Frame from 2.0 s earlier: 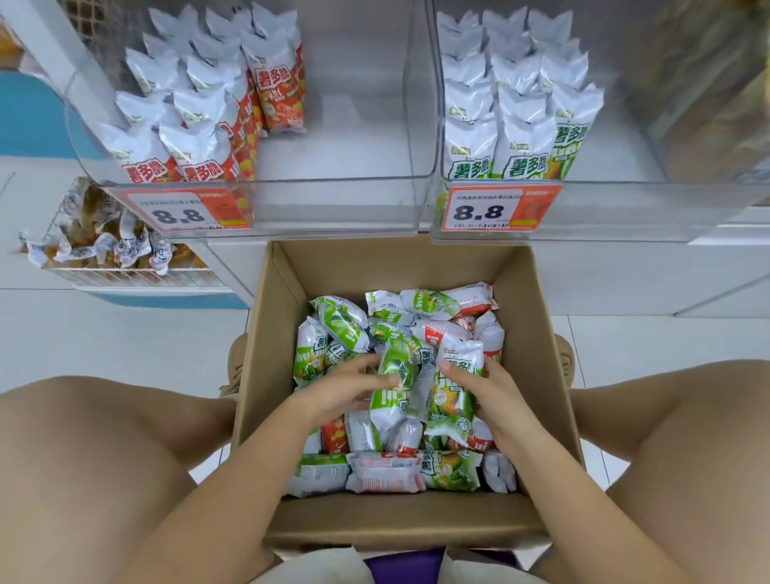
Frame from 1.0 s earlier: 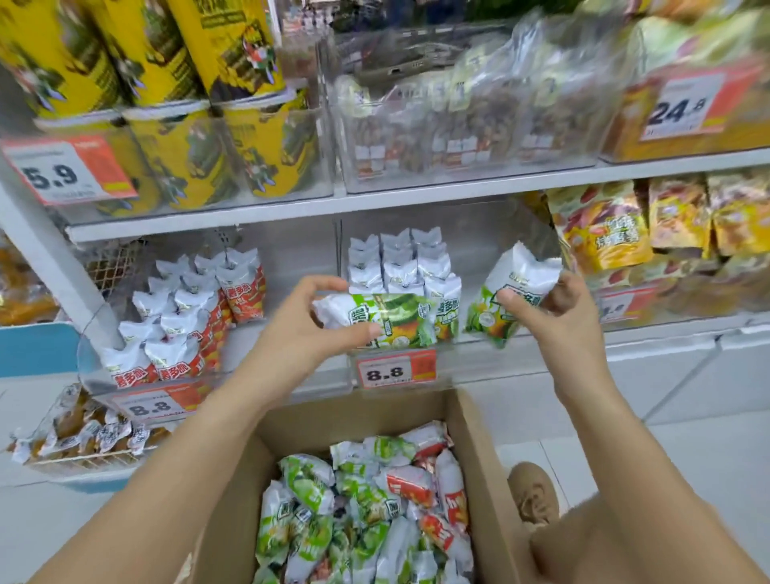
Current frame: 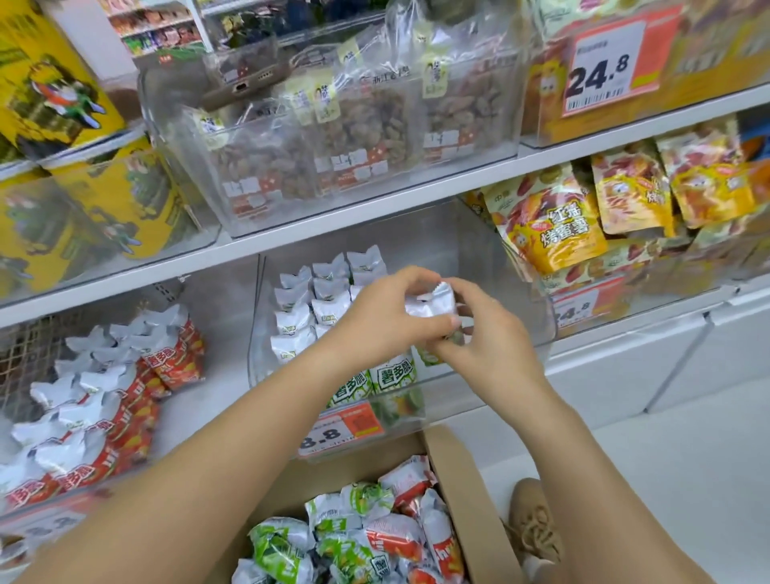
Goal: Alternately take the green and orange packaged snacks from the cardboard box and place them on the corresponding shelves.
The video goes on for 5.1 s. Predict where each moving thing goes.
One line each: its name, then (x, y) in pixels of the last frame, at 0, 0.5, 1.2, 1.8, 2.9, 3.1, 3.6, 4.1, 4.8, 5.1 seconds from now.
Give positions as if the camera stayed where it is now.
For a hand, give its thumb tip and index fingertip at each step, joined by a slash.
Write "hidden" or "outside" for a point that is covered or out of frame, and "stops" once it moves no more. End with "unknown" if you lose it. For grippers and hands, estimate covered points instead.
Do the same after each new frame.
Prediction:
green and white snack pack: (433, 315) (411, 269) (405, 274) (395, 258) stops
green and white snack pack: (282, 559) (282, 559) (282, 559) (282, 559) (282, 559) (282, 559) (291, 561) outside (300, 583) outside
green and white snack pack: (367, 499) (367, 499) (367, 499) (367, 499) (367, 499) (367, 499) (357, 510) (349, 566) (347, 571) (332, 570)
left hand: (459, 317)/(444, 279) (421, 266)/(410, 248) (394, 259)/(392, 242) (403, 283)/(381, 298) outside outside (275, 561)/(268, 517) outside/(272, 570) outside outside/(278, 580)
right hand: (421, 336)/(432, 283) (458, 342)/(465, 307) (446, 338)/(449, 310) (444, 336)/(448, 312) (377, 559)/(377, 523) (362, 520)/(362, 483) (350, 533)/(371, 496) outside/(366, 546) outside/(342, 570) outside/(334, 544)

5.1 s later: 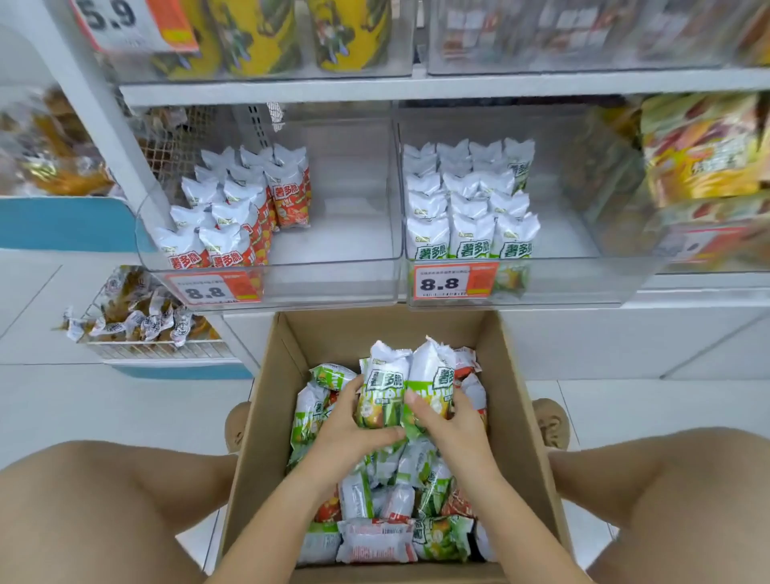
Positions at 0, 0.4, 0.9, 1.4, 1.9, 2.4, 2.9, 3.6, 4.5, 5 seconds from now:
green and white snack pack: (383, 388) (444, 360) (456, 410) (462, 440) (456, 454) (454, 389) (575, 171) (521, 191) (526, 175) (529, 166)
green and white snack pack: (430, 383) (495, 354) (596, 274) (537, 344) (511, 343) (531, 324) (654, 184) (620, 222) (554, 197) (536, 208)
left hand: (410, 431)/(381, 381) (482, 348)/(458, 321) (499, 259)/(500, 258) (443, 433)/(439, 409) (444, 463)/(444, 420) (457, 404)/(455, 369) (569, 181)/(581, 141) (513, 185)/(522, 159) (556, 197)/(547, 174) (534, 195)/(523, 188)
right hand: (402, 385)/(426, 370) (479, 335)/(485, 307) (591, 251)/(598, 242) (523, 335)/(541, 318) (497, 339)/(515, 318) (518, 311)/(536, 292) (642, 169)/(673, 163) (599, 216)/(628, 199) (575, 222)/(578, 220) (579, 223)/(574, 216)

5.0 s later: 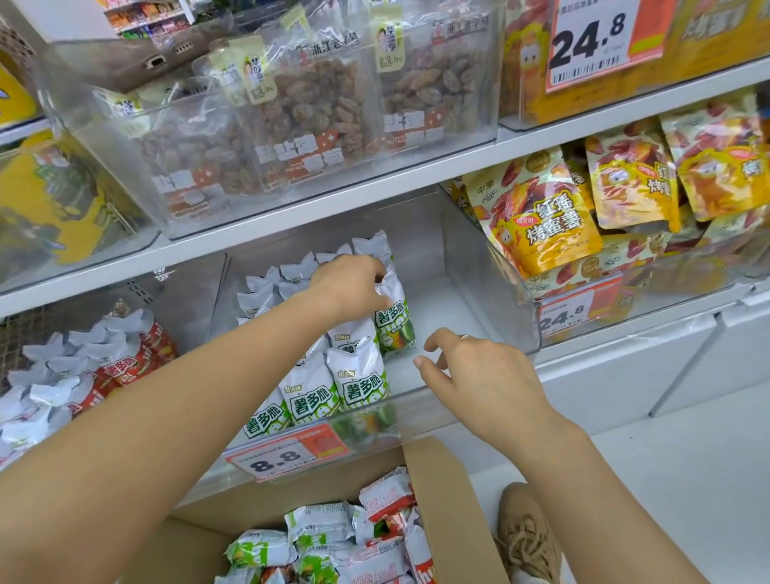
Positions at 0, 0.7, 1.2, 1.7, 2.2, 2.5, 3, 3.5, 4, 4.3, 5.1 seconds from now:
green and white snack pack: (391, 313) (386, 295) stops
orange and white snack pack: (378, 562) (378, 562) (378, 562) (356, 565) outside outside outside outside outside outside outside
left hand: (387, 297)/(378, 290) outside outside outside outside outside outside outside outside outside outside
right hand: (413, 342)/(419, 325) outside/(348, 575) outside/(353, 557) outside/(341, 538) outside/(246, 568) outside outside outside outside outside outside

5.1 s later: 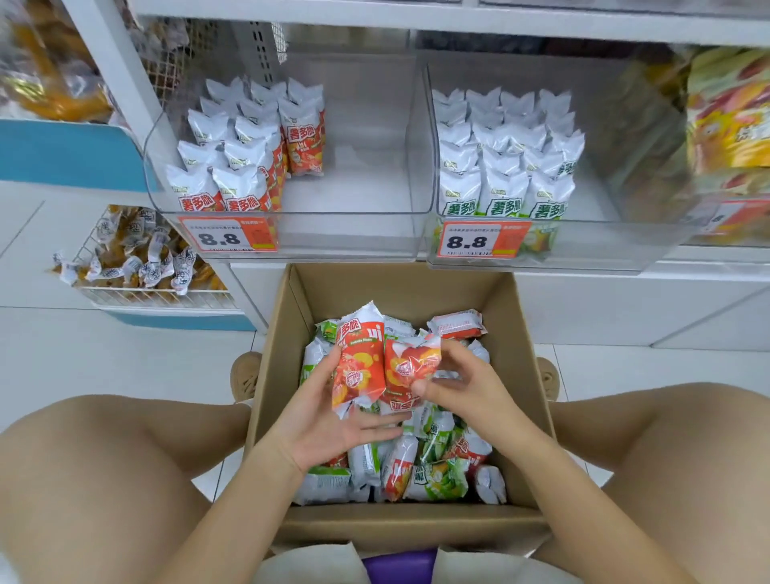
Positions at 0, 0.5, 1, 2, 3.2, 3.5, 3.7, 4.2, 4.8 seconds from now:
orange and white snack pack: (360, 359) (424, 348) (413, 326) (305, 188) (300, 145) stops
orange and white snack pack: (409, 371) (478, 405) (477, 348) (432, 178) (298, 180) (295, 175) (299, 178) (300, 203) (300, 203)
left hand: (356, 350)/(404, 371) (439, 352)/(449, 354) (427, 323)/(444, 322) (337, 197)/(308, 162) (286, 190)/(284, 144) (282, 169)/(257, 116) (258, 167)/(229, 114) (250, 184)/(250, 163) (315, 393)/(321, 383)
right hand: (407, 383)/(413, 356) (459, 352)/(438, 365) (481, 348)/(472, 341) (422, 200)/(457, 148) (323, 122)/(320, 136) (285, 171)/(295, 157) (293, 162)/(310, 164) (301, 141)/(308, 125) (440, 393)/(434, 389)

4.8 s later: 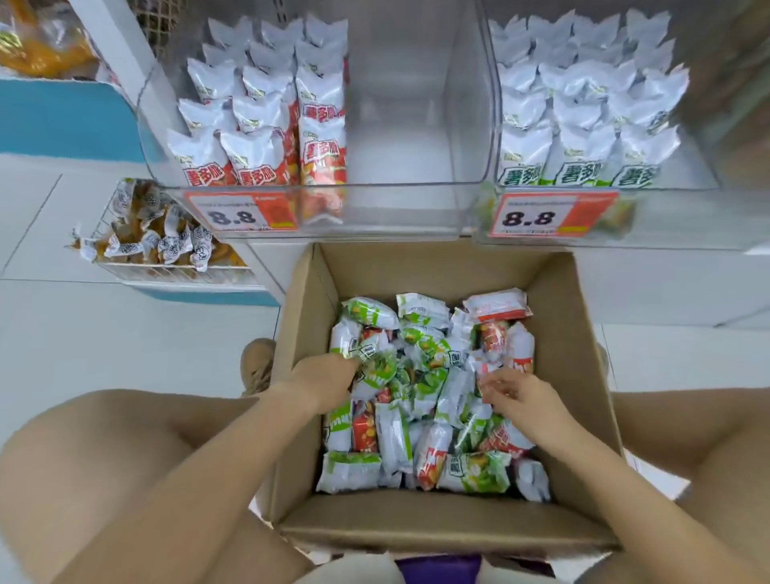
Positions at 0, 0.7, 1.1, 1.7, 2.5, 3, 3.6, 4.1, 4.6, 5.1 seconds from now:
green and white snack pack: (339, 421) (346, 424) (451, 365) (462, 389) (461, 385) (460, 385) (470, 382) outside outside (730, 166)
green and white snack pack: (349, 472) (349, 472) (349, 472) (360, 473) (405, 383) (413, 396) (413, 371) (703, 112) (732, 97) (689, 117)
left hand: (344, 383)/(350, 372) (340, 387)/(339, 389) (428, 382)/(423, 401) (381, 480)/(359, 447) (411, 382)/(400, 341) (436, 386)/(412, 369) (435, 345)/(431, 334) (753, 115)/(662, 72) (747, 103)/(745, 46) (691, 123)/(671, 79)
right hand: (483, 390)/(476, 385) (455, 410)/(450, 394) (440, 367)/(447, 365) (452, 381)/(458, 364) (451, 378)/(460, 358) (459, 372)/(455, 341) (456, 369)/(457, 333) outside outside (728, 162)/(758, 114)

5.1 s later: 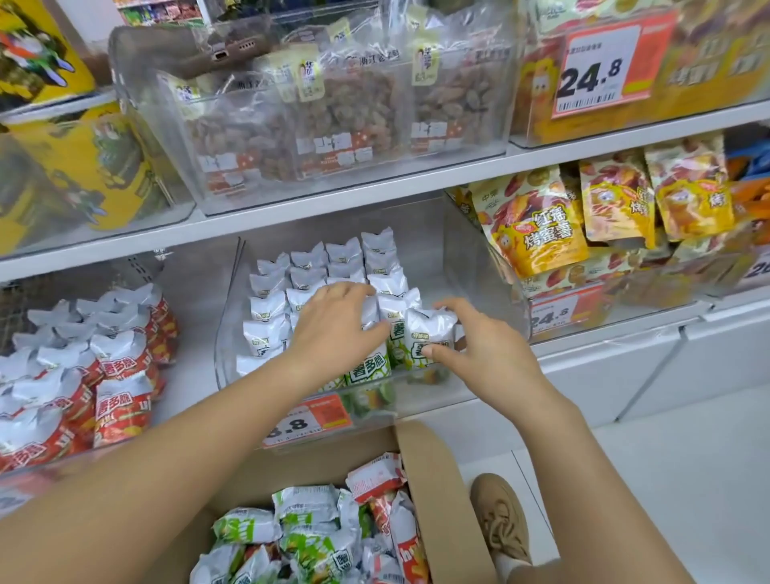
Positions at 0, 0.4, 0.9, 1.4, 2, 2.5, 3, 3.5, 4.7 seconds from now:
green and white snack pack: (430, 341) (405, 352) (412, 344) stops
green and white snack pack: hidden hidden hidden outside outside outside outside outside (264, 516)
green and white snack pack: (322, 548) (322, 548) (322, 548) (322, 548) (321, 566) (319, 569) (318, 570) outside (371, 455)
left hand: (390, 315)/(375, 283) (372, 338)/(363, 322) (290, 407)/(308, 406) outside outside/(271, 556) outside/(270, 556) outside/(185, 582) outside (245, 513)/(301, 459)
right hand: (420, 341)/(433, 299) (412, 327)/(423, 296) (401, 364)/(403, 357) (349, 569)/(360, 547) outside/(302, 538) outside/(300, 537) (270, 576)/(311, 518) outside/(290, 559) (312, 467)/(366, 402)

